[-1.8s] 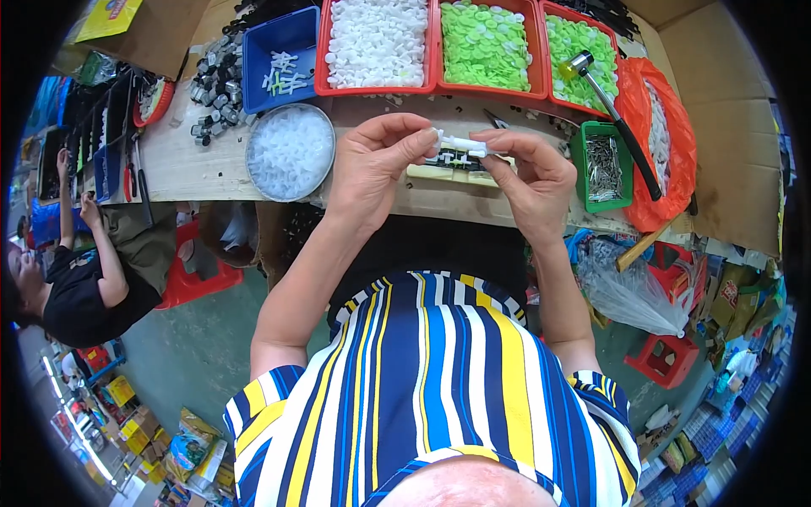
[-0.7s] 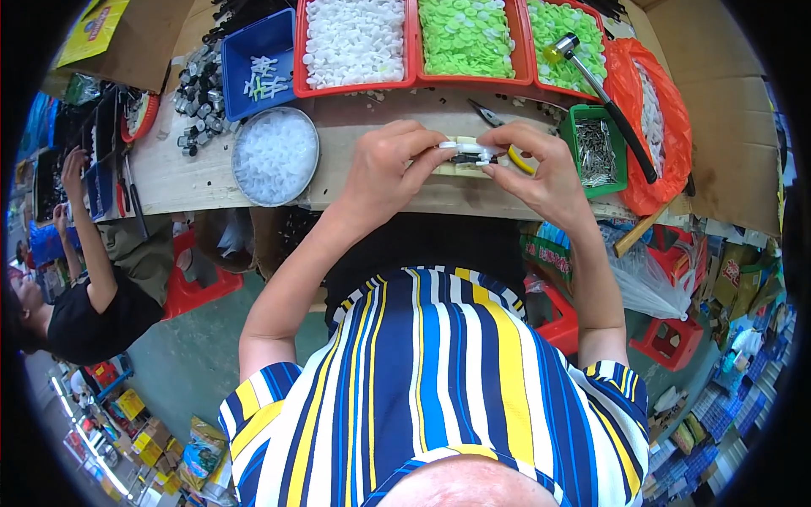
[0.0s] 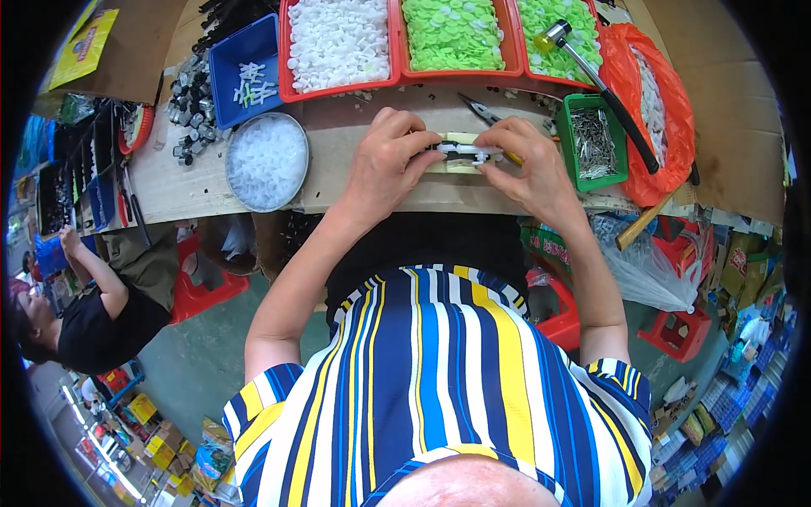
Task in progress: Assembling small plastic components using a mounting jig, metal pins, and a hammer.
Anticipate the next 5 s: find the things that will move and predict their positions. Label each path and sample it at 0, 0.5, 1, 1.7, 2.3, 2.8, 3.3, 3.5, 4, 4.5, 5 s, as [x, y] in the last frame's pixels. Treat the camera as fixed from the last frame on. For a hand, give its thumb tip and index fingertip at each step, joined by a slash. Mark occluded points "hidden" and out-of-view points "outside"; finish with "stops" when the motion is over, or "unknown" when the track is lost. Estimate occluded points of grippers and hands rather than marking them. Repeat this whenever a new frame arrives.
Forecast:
black plastic housing cover: hidden hidden hidden outside [459, 110] [436, 148] [436, 148] [448, 149] stops
black-handled mallet hammer: [607, 94] [607, 94] [607, 94] [607, 94] [607, 94] [607, 94] [607, 94] [607, 94] [618, 102] [571, 176] [542, 200]
left hand: [435, 156]/[436, 139] [447, 154]/[447, 146] [441, 158]/[441, 148] [434, 122]/[432, 101] [431, 126]/[435, 130] [373, 111]/[368, 100] [409, 143]/[408, 128] [430, 163]/[437, 145] stops
right hand: [489, 166]/[486, 143] [484, 167]/[484, 153] [502, 54]/[501, 41] outside [493, 121]/[518, 58] [460, 165]/[459, 137] [446, 163]/[444, 136] [458, 156]/[457, 125] [591, 73]/[597, 67] [545, 171]/[547, 131] [514, 182]/[508, 152]

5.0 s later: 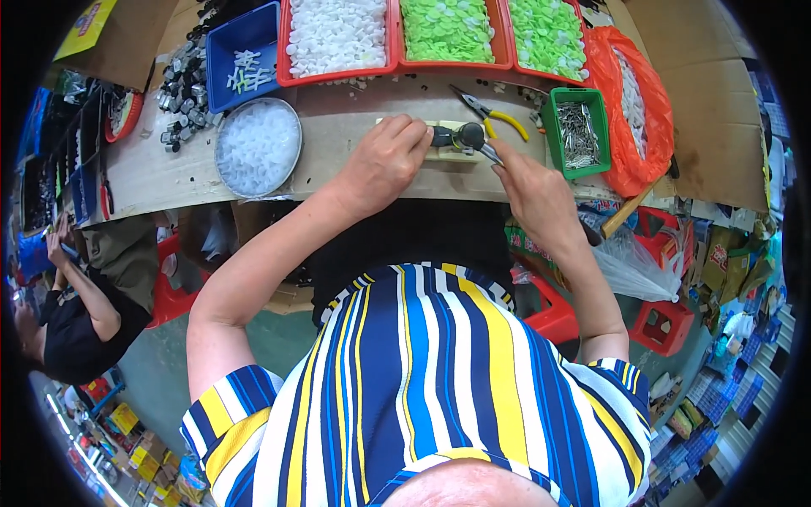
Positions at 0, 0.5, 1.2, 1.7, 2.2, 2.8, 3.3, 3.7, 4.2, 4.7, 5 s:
black plastic housing cover: [440, 136] [411, 134] [424, 133] [421, 135] [437, 135] [431, 134] [428, 135] [456, 132] [397, 114] [407, 125] [418, 129]
black-handled mallet hammer: [530, 186] [492, 163] [497, 151] [509, 169] [533, 188] [607, 98] stops
yellow-handled pliers: [490, 117] [490, 117] [490, 117] [490, 117] [490, 117] [490, 117] [490, 117] [493, 123] [496, 123] [511, 125] [489, 142]
left hand: [416, 151]/[427, 128] [438, 178]/[440, 154] [434, 182]/[439, 161] [415, 190]/[421, 174] [426, 165]/[435, 137] [441, 157]/[457, 129] [440, 146]/[456, 121] [456, 139]/[457, 118] [418, 118]/[405, 107] [425, 131]/[410, 116] [434, 138]/[417, 119]
right hand: [502, 169]/[496, 141] [471, 153]/[456, 119] [459, 143]/[451, 108] [477, 156]/[471, 124] [508, 164]/[505, 136] [590, 71]/[592, 57] [526, 125]/[530, 103] [501, 148]/[504, 132] [502, 142]/[504, 132] [515, 150]/[512, 137] [511, 170]/[497, 147]

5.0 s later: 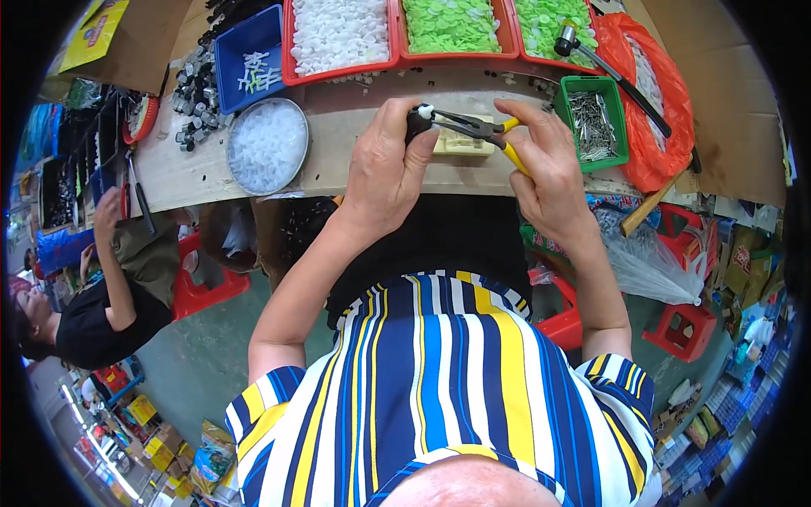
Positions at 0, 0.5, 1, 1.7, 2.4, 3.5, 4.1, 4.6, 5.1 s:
black plastic housing cover: [417, 122] [414, 141] [418, 114] [430, 100] [428, 104] [330, 221] hidden hidden hidden
yellow-handled pliers: [493, 133] [477, 152] [493, 119] [502, 113] [494, 127] [470, 135] [496, 98] [495, 93] [488, 89]
left hand: [436, 131]/[419, 112] [436, 153]/[421, 134] [447, 127]/[438, 105] [461, 121]/[456, 97] [457, 123]/[445, 111] [363, 198]/[369, 223] outside outside [453, 13]/[455, 11]
right hand: [521, 163]/[504, 139] [492, 178]/[488, 166] [513, 159]/[501, 133] [518, 152]/[508, 123] [510, 157]/[504, 140] [489, 161]/[482, 139] [505, 128]/[507, 99] [507, 129]/[505, 94] [479, 55]/[470, 26]

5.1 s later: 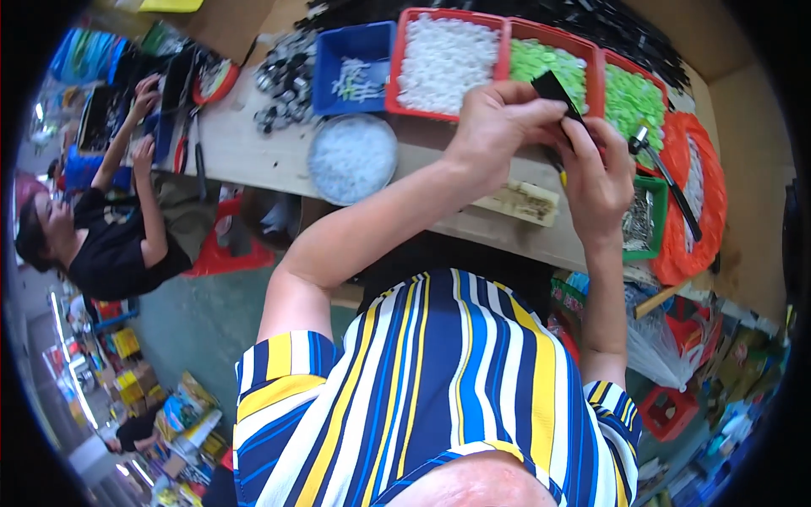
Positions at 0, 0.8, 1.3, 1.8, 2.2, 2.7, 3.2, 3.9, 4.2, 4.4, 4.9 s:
black plastic housing half: [560, 101] [516, 193] [505, 190] [490, 186] [498, 187] [506, 193] [489, 194] [496, 190] [509, 194] [517, 197] [517, 197]
small silver and black component: hidden hidden hidden hidden [261, 137] [269, 139] [473, 185] [483, 185] stops
left hand: [559, 105]/[559, 100] [258, 138]/[255, 124] [272, 129]/[265, 120] [267, 134]/[260, 128] [272, 139]/[269, 130] [262, 140]/[268, 131] [466, 178]/[471, 165] [469, 199]/[475, 183] [469, 186]/[470, 173] [461, 106]/[462, 97] [469, 40]/[472, 34]
right hand: [566, 143]/[569, 120] [527, 208]/[523, 196] [518, 211]/[510, 197] [507, 206]/[499, 194] [512, 206]/[502, 192] [509, 198]/[504, 177] [478, 198]/[479, 175] [487, 198]/[489, 177] [601, 201]/[607, 188] [637, 214]/[642, 205] [632, 209]/[636, 204]

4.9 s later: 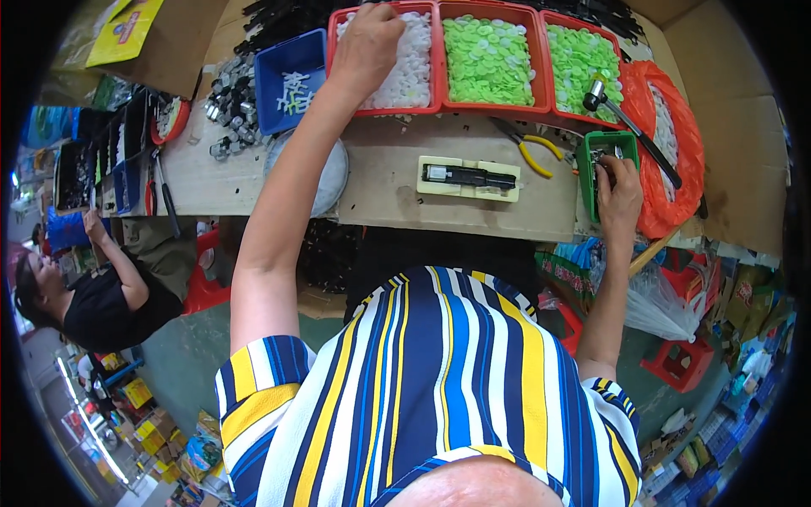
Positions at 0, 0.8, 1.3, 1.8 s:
metal pin: hidden [582, 142] [488, 131] hidden
left hand: [399, 31]/[401, 23] [415, 46]/[412, 41] [458, 129]/[471, 128] [456, 138]/[467, 140]
right hand: [602, 166]/[606, 160] [582, 147]/[582, 142] [494, 130]/[497, 124] [487, 146]/[493, 135]

